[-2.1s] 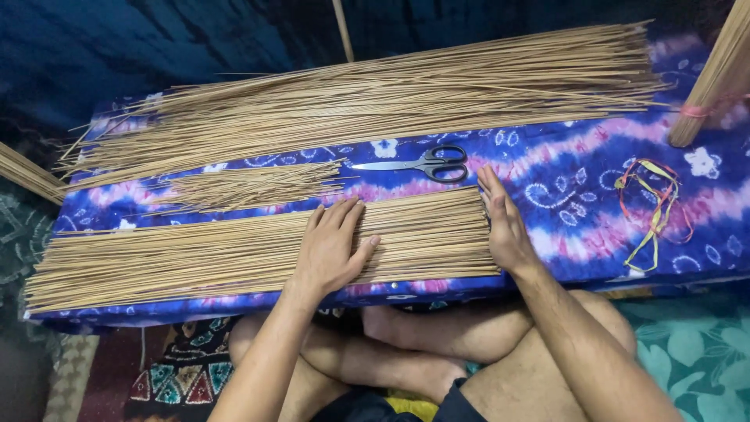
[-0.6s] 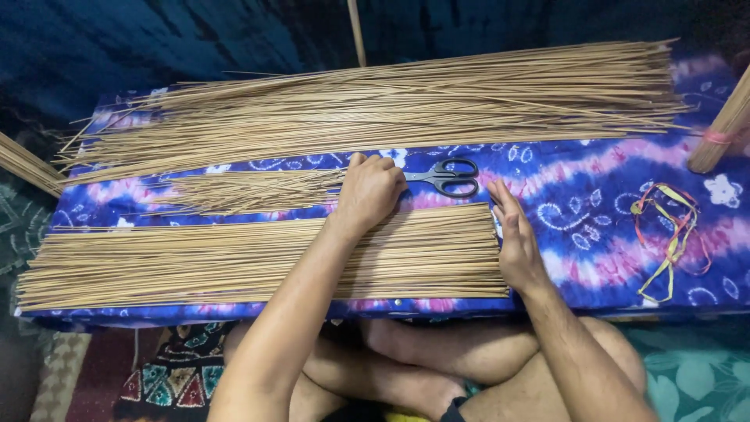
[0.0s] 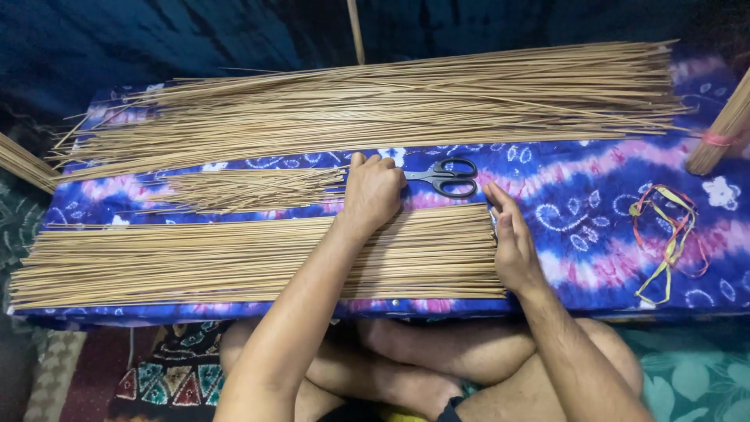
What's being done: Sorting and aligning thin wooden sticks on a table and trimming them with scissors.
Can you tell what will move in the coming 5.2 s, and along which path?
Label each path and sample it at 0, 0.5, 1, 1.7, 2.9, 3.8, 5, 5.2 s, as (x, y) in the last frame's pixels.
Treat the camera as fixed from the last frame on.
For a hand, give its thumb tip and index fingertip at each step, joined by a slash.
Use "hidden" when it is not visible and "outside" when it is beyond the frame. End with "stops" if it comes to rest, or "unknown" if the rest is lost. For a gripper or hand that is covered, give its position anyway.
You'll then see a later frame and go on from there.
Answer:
long thin wooden stick: hidden hidden hidden hidden (214, 209) (189, 242) (217, 229) (219, 223)
left hand: (405, 183)/(398, 185) (402, 185)/(397, 181) (375, 177)/(367, 180) (310, 163)/(307, 166) (329, 181)/(334, 181) (318, 237)/(325, 240) (337, 226)/(339, 225) (336, 223)/(337, 222)
right hand: (507, 214)/(490, 186) (502, 217)/(487, 190) (498, 218)/(483, 190) (414, 170)/(411, 158) (384, 174)/(371, 157) (476, 233)/(470, 221) (493, 219)/(488, 214) (490, 220)/(485, 213)

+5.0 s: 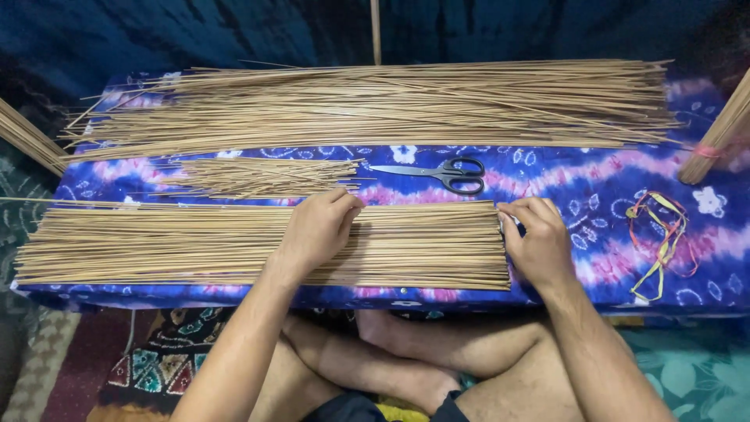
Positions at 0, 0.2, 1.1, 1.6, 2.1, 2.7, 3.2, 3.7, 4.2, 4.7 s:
right hand: (501, 212)/(497, 208) (497, 214)/(493, 207) (493, 209)/(492, 205) (492, 206)/(492, 202) (491, 206)/(491, 202) (486, 204)/(485, 203) stops

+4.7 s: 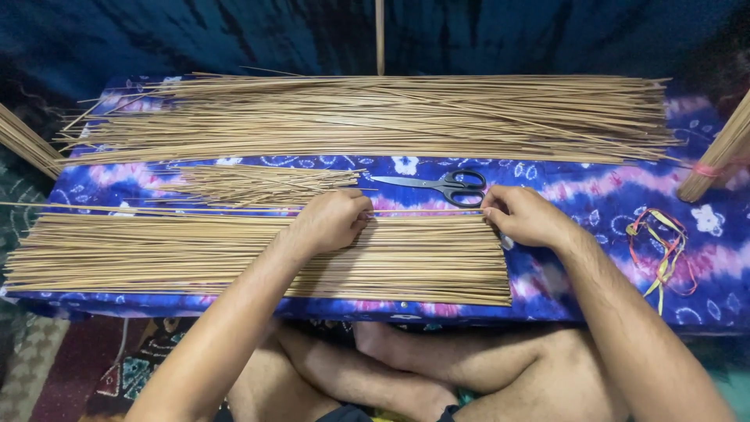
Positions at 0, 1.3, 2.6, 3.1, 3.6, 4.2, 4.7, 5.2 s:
long thin wooden stick: (240, 211) (240, 236) (245, 286) (247, 288) (247, 287) (246, 286) (246, 281) (246, 258)
left hand: (361, 222)/(360, 215) (355, 232)/(363, 225) (367, 269)/(380, 272) (372, 274)/(387, 274) (373, 273)/(388, 275) (368, 273)/(385, 271) (372, 270)/(387, 269) (398, 266)/(403, 272)
right hand: (490, 216)/(486, 217) (515, 223)/(511, 213) (513, 251)/(536, 225) (513, 255)/(534, 232) (512, 255)/(535, 233) (512, 257)/(525, 239) (521, 261)/(532, 242) (429, 277)/(426, 271)

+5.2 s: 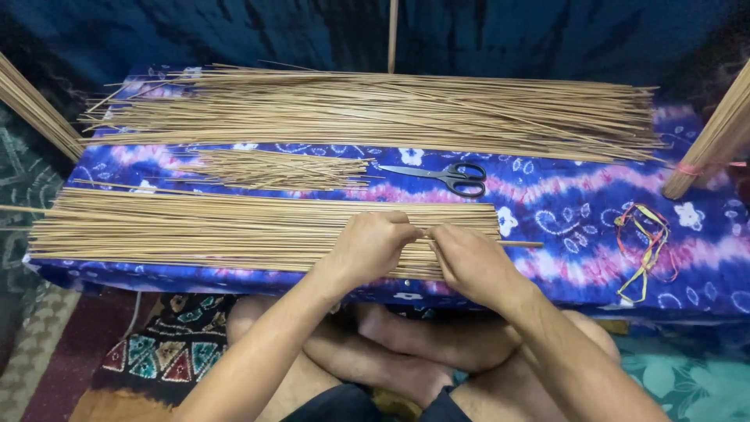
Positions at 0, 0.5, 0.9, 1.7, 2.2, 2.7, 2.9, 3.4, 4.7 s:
long thin wooden stick: (270, 225) (287, 219) (314, 221) (430, 240) (508, 270) (536, 293) (545, 299) (456, 269) (391, 278)
left hand: (408, 237)/(413, 244) (383, 226)/(379, 230) (384, 233)/(381, 226) (362, 228)/(364, 213) (394, 242)/(397, 225) (401, 247)/(405, 231) (388, 242)/(393, 228) (370, 215)/(375, 207) (358, 223)/(356, 214)
right hand: (436, 248)/(433, 244) (464, 238)/(460, 241) (460, 255)/(446, 245) (473, 257)/(467, 255) (443, 265)/(432, 254) (429, 268)/(419, 255) (444, 273)/(429, 259) (438, 250)/(418, 246) (467, 190)/(471, 176)

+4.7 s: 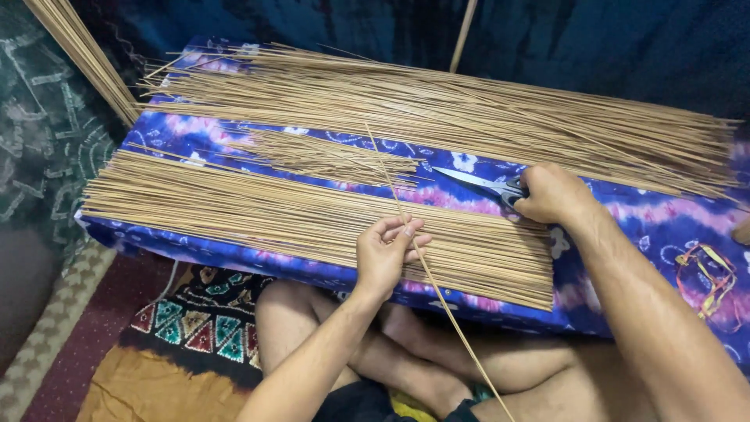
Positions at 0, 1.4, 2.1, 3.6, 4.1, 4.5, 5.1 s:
black-handled scissors: (497, 189) (457, 219) (469, 214) (450, 219) stops
long thin wooden stick: (436, 288) (445, 294) (445, 292) (448, 296) (447, 297) (448, 298) (461, 329)
left hand: (410, 228)/(407, 217) (425, 236)/(429, 224) (419, 233)/(417, 226) (425, 236)/(430, 226) stops
right hand: (522, 207)/(527, 193) (465, 250)/(506, 231) (474, 247)/(521, 225) (467, 247)/(500, 232) (460, 243)/(503, 233) (459, 245)/(503, 228) (462, 239)/(498, 223)

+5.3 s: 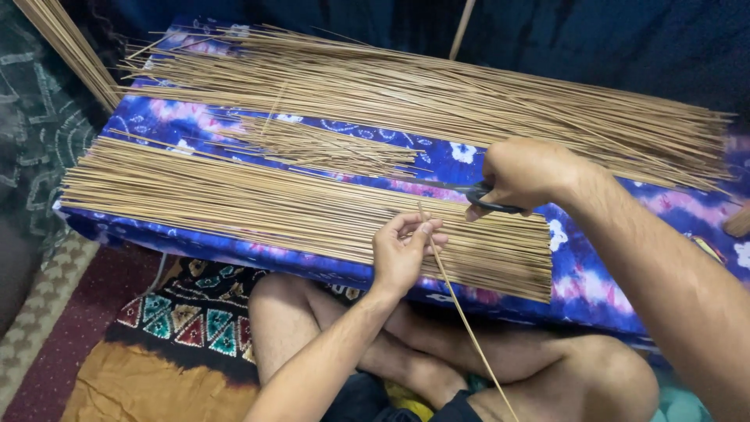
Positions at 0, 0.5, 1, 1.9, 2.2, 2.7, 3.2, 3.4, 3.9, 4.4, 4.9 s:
black-handled scissors: (469, 191) (495, 174) stops
long thin wooden stick: (462, 316) (456, 312) (467, 305) (555, 271) (533, 264) (466, 249) (389, 222) (348, 214) (311, 190) (308, 192) (312, 197)
left hand: (426, 225)/(429, 215) (410, 219)/(410, 209) (404, 201)/(403, 191) (436, 221)/(445, 208) (440, 232)/(434, 236) (454, 248)/(452, 246) (399, 224)/(397, 223) (454, 247)/(452, 242) (426, 220)/(425, 220) (421, 220)/(418, 220) (422, 225)/(428, 205)
right hand: (469, 219)/(505, 206) (521, 191)/(520, 176) (469, 209)/(462, 210) (467, 242)/(462, 246) (478, 251)/(473, 253) (475, 254)/(471, 255) (518, 250)/(516, 253) (478, 252)/(480, 255) (569, 254)/(551, 241) (558, 250)/(558, 240) (555, 254)/(554, 243)

